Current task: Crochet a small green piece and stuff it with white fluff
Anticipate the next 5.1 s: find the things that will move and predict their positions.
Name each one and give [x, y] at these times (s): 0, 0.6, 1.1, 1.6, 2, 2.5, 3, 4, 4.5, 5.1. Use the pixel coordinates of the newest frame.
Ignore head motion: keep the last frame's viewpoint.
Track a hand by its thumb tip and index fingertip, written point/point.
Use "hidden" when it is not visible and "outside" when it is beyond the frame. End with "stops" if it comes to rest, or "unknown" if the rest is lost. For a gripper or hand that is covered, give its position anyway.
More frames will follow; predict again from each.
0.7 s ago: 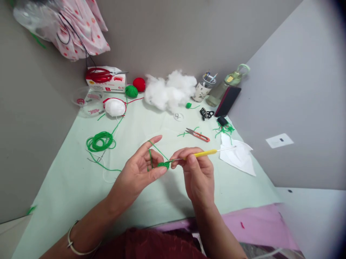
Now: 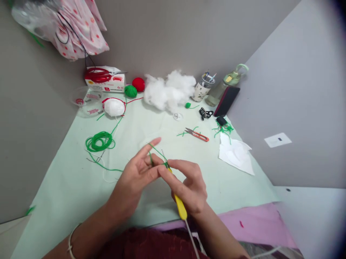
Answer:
yellow-handled crochet hook: [180, 204] [182, 196] [200, 156] [206, 157] [204, 194] [208, 193] [178, 206] [195, 187] [196, 163] [203, 157]
small green crochet piece: [165, 165] [164, 172] [169, 169] [163, 168] [161, 166] [159, 165] [164, 165] [161, 165] [169, 171] [162, 173]
left hand: [165, 162]/[161, 139] [167, 159]/[168, 143] [168, 168]/[171, 145] [166, 168]/[168, 146] [164, 165]/[166, 145] [156, 165]/[168, 161] [168, 164]/[163, 141] [168, 166]/[166, 145] [166, 169]/[171, 152] [167, 172]/[168, 149]
right hand: [171, 172]/[158, 171] [172, 169]/[163, 164] [184, 156]/[176, 156] [189, 158]/[178, 162] [176, 176]/[167, 172] [178, 179]/[168, 176] [170, 176]/[158, 173] [170, 171]/[162, 167] [178, 161]/[172, 161] [188, 161]/[179, 164]

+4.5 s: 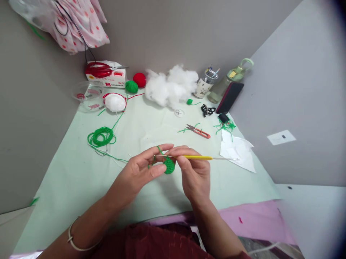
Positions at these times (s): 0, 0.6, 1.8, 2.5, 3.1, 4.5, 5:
yellow-handled crochet hook: [197, 158] [203, 151] [206, 166] [201, 162] [199, 157] [202, 150] [181, 208]
left hand: [166, 163]/[171, 146] [167, 166]/[169, 144] [165, 163]/[168, 145] [170, 166]/[166, 139] [167, 165]/[174, 148] [166, 166]/[167, 143] [165, 162]/[164, 139]
right hand: [179, 155]/[172, 155] [188, 155]/[179, 159] [185, 164]/[175, 165] [176, 163]/[168, 162] [184, 156]/[176, 158] [188, 153]/[180, 159] [167, 174]/[155, 172]

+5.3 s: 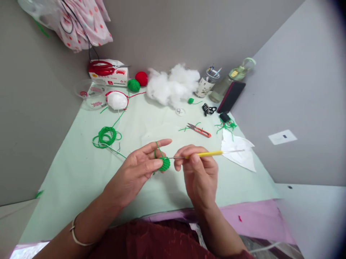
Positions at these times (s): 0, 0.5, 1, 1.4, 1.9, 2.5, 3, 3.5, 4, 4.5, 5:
yellow-handled crochet hook: [208, 154] [227, 176] outside outside [220, 257] [224, 249] outside outside [270, 256] [240, 225] [238, 208]
small green crochet piece: [164, 164] [163, 174] [169, 189] [169, 198] [172, 191] [174, 192] [176, 194] [171, 197] [183, 201] [176, 195] [177, 184]
left hand: [166, 157]/[171, 141] [173, 177]/[177, 156] [185, 217]/[184, 176] [176, 240]/[182, 183] [187, 217]/[179, 169] [189, 214]/[181, 167] [198, 218]/[192, 174] [189, 227]/[195, 184] [202, 232]/[206, 190] [194, 218]/[194, 184] [189, 200]/[184, 164]
right hand: [191, 154]/[180, 156] [205, 173]/[195, 177] [179, 216]/[173, 232] [179, 228]/outside [184, 215]/[180, 228] [191, 212]/[185, 220] [201, 222]/[200, 235] [226, 238]/[215, 241] [237, 241]/[222, 240] [206, 206]/[201, 212] [202, 202]/[198, 202]

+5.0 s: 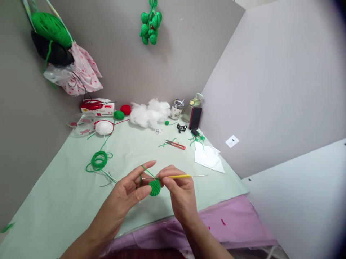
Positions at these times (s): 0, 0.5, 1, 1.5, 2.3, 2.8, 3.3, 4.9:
yellow-handled crochet hook: [180, 176] [184, 168] [196, 128] [153, 164] stops
small green crochet piece: [155, 188] [158, 175] [141, 163] [153, 152] [149, 157] [151, 151] stops
left hand: [153, 182]/[154, 163] [161, 164]/[153, 164] [148, 140]/[149, 148] [149, 138]/[149, 141] [146, 145]/[145, 147] [140, 140]/[139, 140] [145, 106]/[147, 107] [131, 86]/[131, 85]
right hand: [160, 179]/[157, 179] [166, 154]/[160, 150] [191, 123]/[186, 129] [151, 145]/[149, 141] [150, 152]/[143, 146] [163, 115]/[161, 108] [165, 88]/[163, 88] [145, 125]/[141, 119]

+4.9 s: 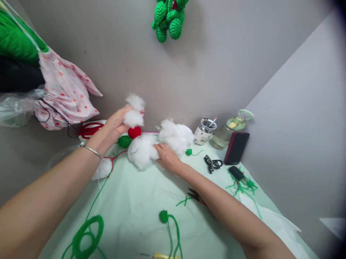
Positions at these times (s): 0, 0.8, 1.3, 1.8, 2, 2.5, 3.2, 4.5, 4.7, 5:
small green crochet piece: [164, 217] [164, 217] [164, 217] [164, 217] [163, 218] outside [127, 257] outside outside outside
small tuft of white fluff: [134, 114] [140, 191] outside outside outside outside outside outside outside outside
left hand: [138, 106]/[138, 106] [146, 166]/[145, 173] [119, 247]/[107, 240] outside outside outside [127, 248]/[127, 242] outside outside [115, 231]/[130, 223]
right hand: [157, 158]/[152, 148] [144, 201]/[139, 185] [187, 252]/[178, 238] unknown

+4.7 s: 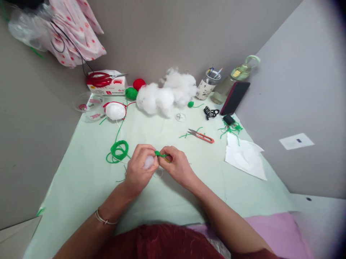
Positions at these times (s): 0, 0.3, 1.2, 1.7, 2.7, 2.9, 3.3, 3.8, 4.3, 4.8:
small green crochet piece: [158, 153] [156, 161] [164, 149] [162, 152] [155, 152] [153, 152] [156, 152] [158, 152] [161, 152] [161, 151]
small tuft of white fluff: [149, 162] [142, 154] [158, 162] [156, 162] [149, 160] [148, 160] [150, 162] [154, 160] stops
left hand: [158, 158]/[155, 157] [142, 136]/[149, 138] [158, 156]/[158, 157] [152, 161]/[157, 156] [156, 156]/[148, 153] [153, 154]/[145, 151] [156, 154]/[148, 152] [163, 157]/[156, 153] [159, 160]/[153, 156] [160, 156]/[154, 154]
right hand: [160, 160]/[161, 162] [155, 163]/[160, 168] [165, 154]/[172, 161] [164, 157]/[166, 165] [159, 164]/[159, 167] [158, 161]/[161, 168] [159, 162]/[159, 157] [162, 155]/[167, 162] [159, 156]/[165, 166] [162, 156]/[165, 162]

